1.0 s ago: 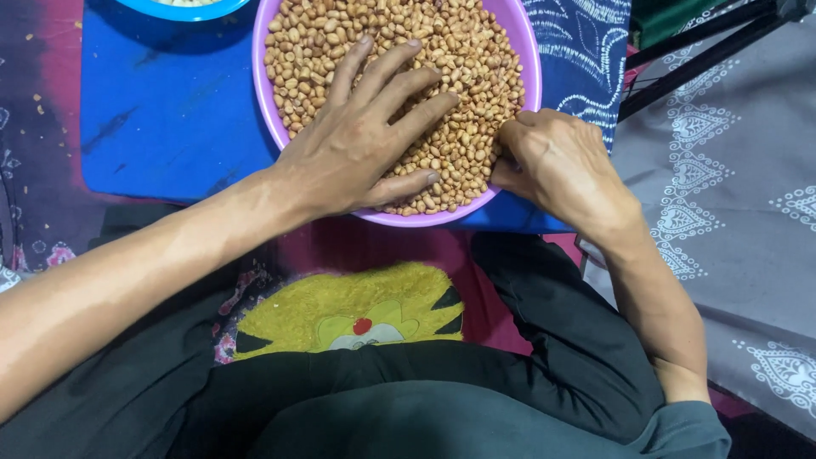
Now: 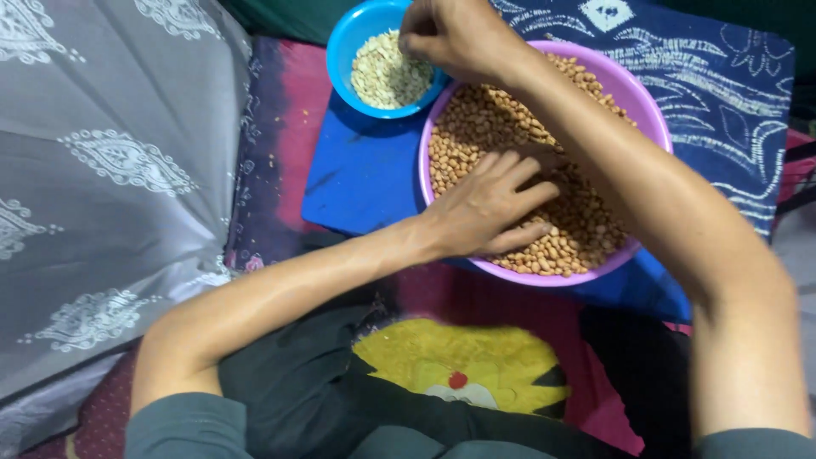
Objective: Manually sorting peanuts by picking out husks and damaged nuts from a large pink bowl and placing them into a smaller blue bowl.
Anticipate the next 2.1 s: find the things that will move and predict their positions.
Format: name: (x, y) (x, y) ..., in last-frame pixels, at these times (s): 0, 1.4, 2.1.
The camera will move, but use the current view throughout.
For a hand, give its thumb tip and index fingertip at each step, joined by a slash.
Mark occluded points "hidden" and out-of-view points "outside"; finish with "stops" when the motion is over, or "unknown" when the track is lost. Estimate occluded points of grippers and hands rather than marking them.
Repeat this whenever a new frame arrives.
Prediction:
left hand: (544, 223)/(553, 189) (501, 120)/(514, 99) (509, 177)/(514, 165)
right hand: (413, 44)/(410, 40) (517, 155)/(532, 151) (533, 188)/(537, 177)

